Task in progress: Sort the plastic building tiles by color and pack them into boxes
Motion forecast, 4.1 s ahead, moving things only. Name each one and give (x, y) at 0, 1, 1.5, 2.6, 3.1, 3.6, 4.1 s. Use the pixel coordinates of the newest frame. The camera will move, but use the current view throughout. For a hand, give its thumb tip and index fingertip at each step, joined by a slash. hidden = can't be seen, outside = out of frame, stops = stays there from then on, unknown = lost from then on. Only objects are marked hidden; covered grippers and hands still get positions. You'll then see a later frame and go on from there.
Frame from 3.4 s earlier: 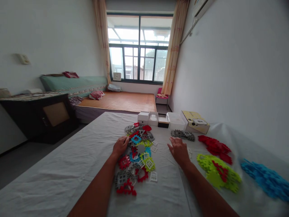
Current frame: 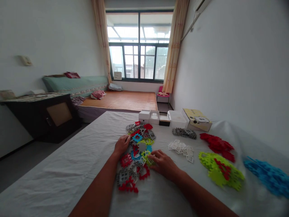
red triangular tile: (224, 169) (224, 169) (224, 169) (224, 169) (228, 149) hidden hidden
white window tile: (150, 160) (161, 161) (173, 147) hidden hidden hidden hidden
lime square tile: (150, 162) (160, 162) (163, 163) hidden hidden hidden hidden
right hand: (151, 169)/(147, 158) (161, 170)/(160, 161) (170, 147)/(170, 147) (225, 158)/(223, 157) (226, 153)/(225, 148) (189, 140)/(186, 138) (150, 161)/(146, 157)

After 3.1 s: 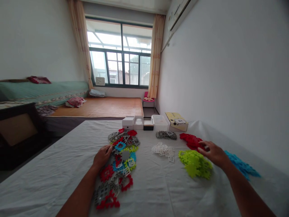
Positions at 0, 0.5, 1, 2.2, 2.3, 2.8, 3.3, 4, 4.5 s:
lime square tile: (131, 165) (131, 165) (131, 165) (151, 154) (171, 152) hidden hidden hidden hidden
solid gray square tile: (126, 155) (126, 155) (126, 155) (126, 155) (126, 155) (126, 155) (126, 155) (159, 151) (196, 159)
right hand: (198, 149)/(197, 145) (168, 142)/(166, 140) (133, 170)/(128, 166) (151, 156)/(152, 159) (168, 157)/(169, 159) (199, 172)/(202, 167) (131, 166)/(128, 155) (158, 154)/(159, 148) (194, 162)/(196, 153)

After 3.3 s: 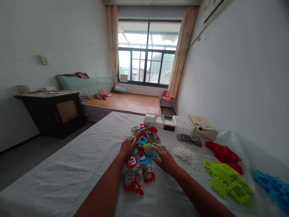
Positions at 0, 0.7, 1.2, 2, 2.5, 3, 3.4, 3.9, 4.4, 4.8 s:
solid gray square tile: (149, 151) (184, 152) (229, 173) (193, 139) hidden hidden hidden hidden hidden hidden
solid blue square tile: (154, 154) (154, 154) (154, 154) (154, 154) (154, 156) (164, 161) (170, 163) outside hidden hidden
right hand: (154, 159)/(151, 148) (183, 155)/(183, 150) (226, 175)/(228, 167) (193, 143)/(194, 137) (156, 159)/(154, 151) (168, 161)/(165, 156) (175, 169)/(172, 158) (288, 182)/outside (163, 161)/(161, 155) (152, 157)/(151, 147)

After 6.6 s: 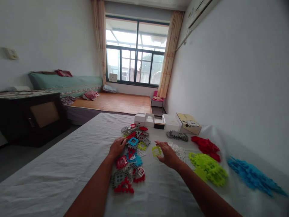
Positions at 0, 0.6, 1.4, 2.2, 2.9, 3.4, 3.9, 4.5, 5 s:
red triangular tile: (124, 187) (124, 187) (124, 187) (124, 187) (124, 187) (124, 187) (124, 187) (137, 176) (146, 168)
small white frame tile: hidden (156, 158) (156, 158) (156, 158) (156, 158) (153, 156) (165, 148) hidden hidden
red square tile: (139, 177) (139, 177) (139, 177) (139, 177) (139, 177) (139, 177) (139, 177) (148, 170) (155, 165)
right hand: (160, 156)/(155, 142) (163, 158)/(160, 147) (195, 155)/(193, 149) (145, 146)/(144, 148) (187, 157)/(185, 151) (155, 158)/(151, 157) (165, 148)/(163, 144) (141, 171)/(137, 167) (152, 158)/(150, 153)

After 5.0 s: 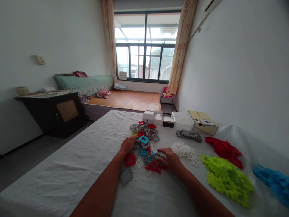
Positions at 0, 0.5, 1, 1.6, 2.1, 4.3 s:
red triangular tile: (154, 167) (154, 179) stops
gray square frame tile: (160, 156) (162, 156) (161, 152) (179, 133) hidden hidden
left hand: (136, 135)/(139, 139) (137, 137)/(139, 139) (137, 137)/(139, 140) (137, 138)/(139, 141) (137, 138)/(139, 141) (137, 145)/(136, 143)
right hand: (160, 157)/(158, 152) (159, 157)/(158, 155) (164, 148)/(165, 147) (178, 133)/(178, 131) (175, 146)/(175, 144) (215, 162)/(218, 162)

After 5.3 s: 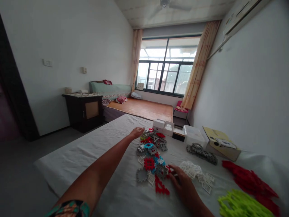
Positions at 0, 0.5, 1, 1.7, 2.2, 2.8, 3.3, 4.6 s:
gray lattice tile: (162, 172) (162, 172) (162, 172) (170, 177) (204, 151) hidden hidden hidden
gray square tile: hidden hidden hidden hidden hidden (159, 151) (171, 149) (207, 156)
left hand: (145, 130)/(145, 133) (156, 135)/(156, 137) (149, 140)/(150, 143) (142, 138)/(146, 141) (144, 141)/(147, 143) (147, 147)/(149, 144) (152, 149)/(155, 147) (151, 150)/(153, 152)
right hand: (172, 175)/(168, 167) (173, 175)/(169, 168) (185, 170)/(181, 164) (170, 188)/(167, 175) (202, 148)/(203, 150) (164, 153)/(162, 148) (174, 150)/(174, 149) (204, 159)/(208, 154)

